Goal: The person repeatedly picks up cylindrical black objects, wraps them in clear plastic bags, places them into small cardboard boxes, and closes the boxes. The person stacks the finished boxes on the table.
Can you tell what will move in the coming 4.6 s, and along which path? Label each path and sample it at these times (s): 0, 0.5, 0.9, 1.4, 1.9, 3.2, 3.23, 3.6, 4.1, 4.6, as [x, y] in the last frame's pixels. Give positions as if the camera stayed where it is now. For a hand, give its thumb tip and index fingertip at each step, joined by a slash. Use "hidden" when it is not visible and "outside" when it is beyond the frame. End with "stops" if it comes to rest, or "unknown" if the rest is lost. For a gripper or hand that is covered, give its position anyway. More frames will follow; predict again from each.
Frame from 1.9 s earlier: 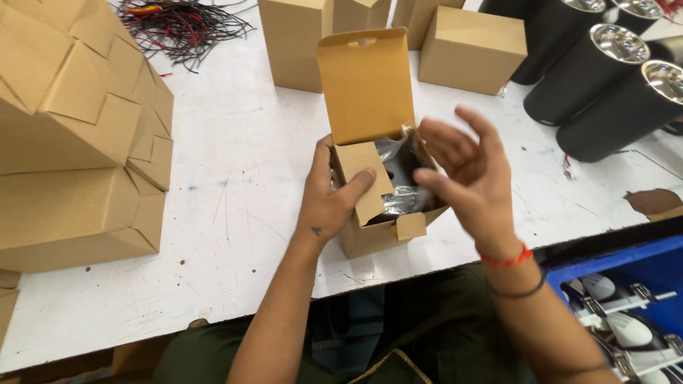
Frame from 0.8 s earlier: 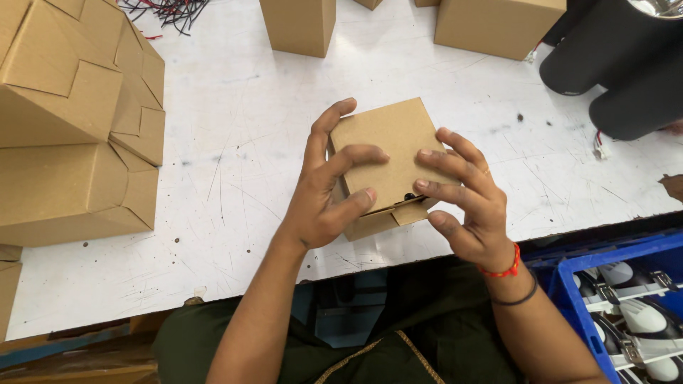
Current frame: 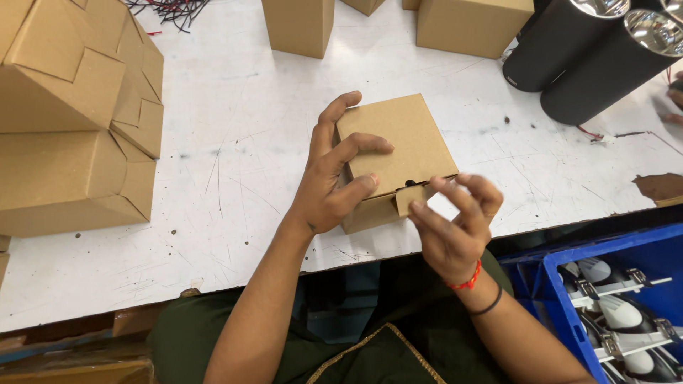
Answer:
small cardboard box: [395, 158] [404, 162] [235, 199] outside outside [20, 125] stops
small cardboard box: [299, 26] [299, 26] [299, 26] [299, 26] [299, 26] [360, 126] [368, 129] [382, 134] [383, 128] [350, 138]
left hand: [372, 186]/[385, 153] [405, 208]/[394, 152] [163, 205]/[123, 187] outside outside [368, 69]/[351, 59] [373, 69]/[359, 55] [378, 65]/[374, 54] [399, 148]/[387, 64] [268, 84]/[267, 87]
right hand: [403, 218]/[408, 209] [411, 202]/[423, 138] [407, 180]/[393, 133] [386, 176]/[374, 158] [402, 127]/[393, 121] [460, 80]/[448, 74] [463, 74]/[451, 65] [397, 104]/[413, 50] [364, 191]/[438, 110] [357, 199]/[411, 123]

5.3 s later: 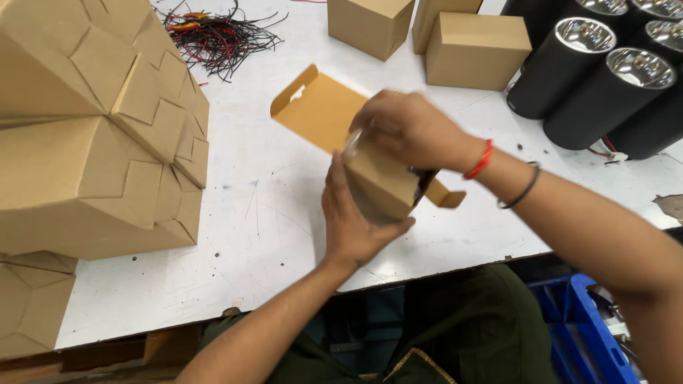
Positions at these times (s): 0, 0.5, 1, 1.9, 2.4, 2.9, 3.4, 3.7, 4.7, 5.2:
small cardboard box: [384, 176] [310, 136] [303, 138] stops
black cylindrical lamp: [558, 67] [558, 67] [566, 76] [491, 165] [491, 165] [491, 165] [491, 165] [491, 165] [458, 119] [539, 150]
clear plastic bag: [357, 141] [630, 131] [566, 141] [481, 249] [479, 252] [412, 287] [422, 301] [497, 102] [425, 124] [474, 136]
left hand: [414, 223]/[333, 149] [316, 181]/[245, 106] [350, 213]/[315, 150] [455, 255]/[449, 224] [448, 245]/[450, 229] [387, 202]/[387, 185] [383, 176]/[391, 189] [405, 122]/[412, 124] [441, 166]/[403, 128] [488, 197]/[437, 153]
right hand: [374, 128]/[365, 116] [614, 41]/[651, 16] [563, 70]/[581, 72] [477, 165]/[473, 167] [551, 146]/[522, 165] [440, 280]/[438, 254] [490, 218]/[475, 222] [510, 139]/[499, 142] [440, 148]/[431, 142] [536, 174]/[487, 138]

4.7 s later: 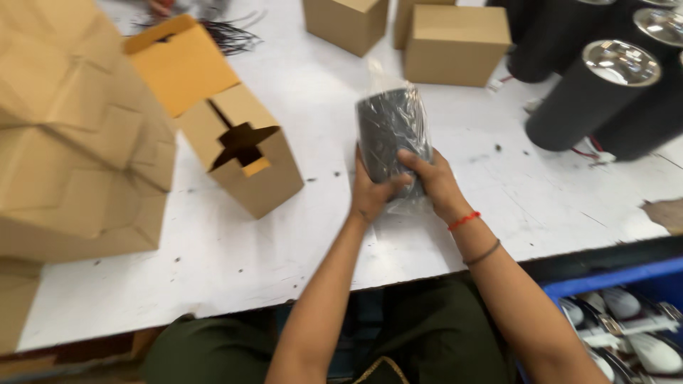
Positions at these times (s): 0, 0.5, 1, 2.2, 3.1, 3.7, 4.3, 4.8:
small cardboard box: [243, 149] [243, 149] [248, 154] [329, 184] [338, 196] [350, 202] [359, 198] [362, 186]
black cylindrical lamp: [395, 139] [411, 202] [453, 193] [461, 204] [429, 191] [251, 193] [299, 184] [342, 169]
clear plastic bag: [394, 130] [429, 149] [453, 156] [451, 164] [422, 141] [377, 147] [375, 175] [389, 165]
left hand: [406, 176]/[372, 134] [439, 214]/[389, 168] [226, 149]/[213, 108] [329, 163]/[323, 140] [354, 149]/[339, 82] [306, 134]/[308, 93] [321, 133]/[333, 101] [396, 180]/[390, 160]
right hand: [409, 155]/[404, 147] [492, 188]/[450, 148] [511, 193]/[459, 158] [509, 204]/[458, 168] [491, 143]/[519, 55] [356, 155]/[372, 32] [397, 165]/[388, 120] [409, 127]/[413, 122]

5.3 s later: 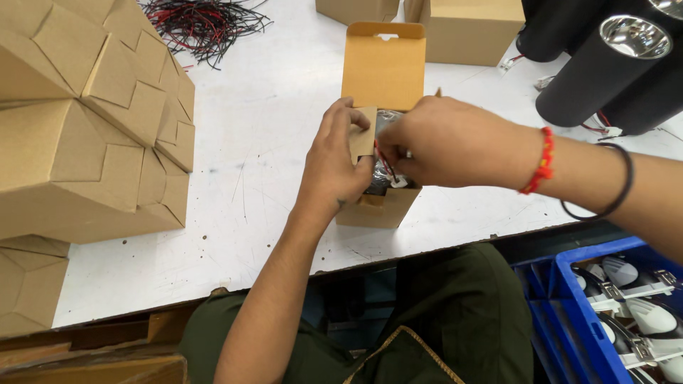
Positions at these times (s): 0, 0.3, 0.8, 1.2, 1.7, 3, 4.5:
small cardboard box: [379, 176] [377, 176] [380, 174] [375, 172] [379, 180] [377, 160] outside
black cylindrical lamp: [387, 155] [386, 151] [389, 151] [385, 148] [375, 182] hidden hidden
clear plastic bag: [386, 160] [384, 156] [388, 155] [382, 155] [375, 184] hidden hidden
left hand: [367, 156]/[359, 121] [364, 155]/[364, 122] [370, 156]/[365, 119] [371, 147]/[367, 126] [352, 145]/[346, 111] [351, 187]/[348, 157] outside
right hand: [391, 163]/[390, 151] [402, 180]/[396, 166] [410, 182]/[402, 174] [431, 183]/[416, 160] [400, 145]/[397, 118] [359, 208]/[368, 189] [384, 163]/[374, 147]

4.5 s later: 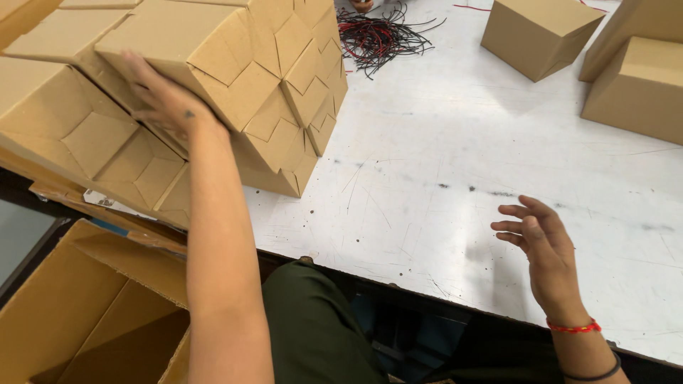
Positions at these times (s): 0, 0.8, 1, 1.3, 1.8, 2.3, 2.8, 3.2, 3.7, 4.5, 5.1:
small cardboard box: [187, 59] [350, 100] stops
small cardboard box: [637, 87] [637, 87] [637, 87] [655, 103] [607, 126] [466, 222] [454, 196] [472, 196] [486, 197] [473, 215] [472, 221]
left hand: [134, 62]/[135, 89] [584, 150]/[586, 136] [652, 115]/[656, 86] outside [651, 155]/[638, 110] [465, 224]/[459, 213] [438, 229]/[399, 148] [456, 250]/[450, 172] [491, 226]/[474, 147] [374, 142]/[347, 129] [491, 265]/[427, 175]
right hand: [530, 220]/[520, 201] [579, 217]/[579, 218] [569, 217]/[572, 221] [569, 225]/[570, 223] [654, 214]/[639, 217] [521, 220]/[536, 197] [472, 253]/[517, 198] [463, 234]/[492, 190] [495, 252]/[493, 249] [504, 239]/[502, 221] [499, 229]/[487, 214]

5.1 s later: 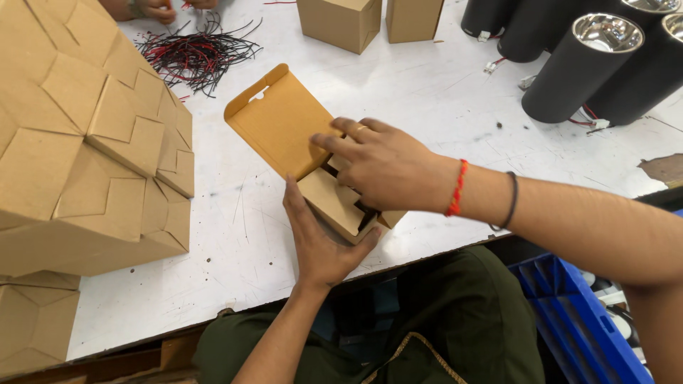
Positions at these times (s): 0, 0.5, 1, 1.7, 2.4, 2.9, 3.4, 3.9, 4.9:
small cardboard box: [344, 203] [359, 187] [353, 189] [260, 164] [238, 162] stops
black cylindrical lamp: [578, 69] [578, 69] [578, 69] [574, 73] [407, 165] stops
clear plastic bag: [370, 198] [377, 200] [375, 194] [597, 140] [432, 279] [387, 297] [351, 204] [385, 329] [403, 155]
left hand: [378, 230]/[287, 178] [382, 234]/[311, 179] [380, 233]/[314, 178] [283, 204]/[211, 178] [407, 257]/[404, 223] [370, 232]/[367, 239] [263, 174]/[268, 174] [375, 293]/[380, 238] [345, 175]/[320, 139]
right hand: [370, 197]/[356, 189] [384, 185]/[374, 170] [391, 175]/[377, 161] [572, 69]/[605, 50] [406, 221]/[403, 188] [403, 285]/[380, 246] [450, 245]/[463, 224] [422, 297]/[406, 290] [452, 173]/[466, 128]

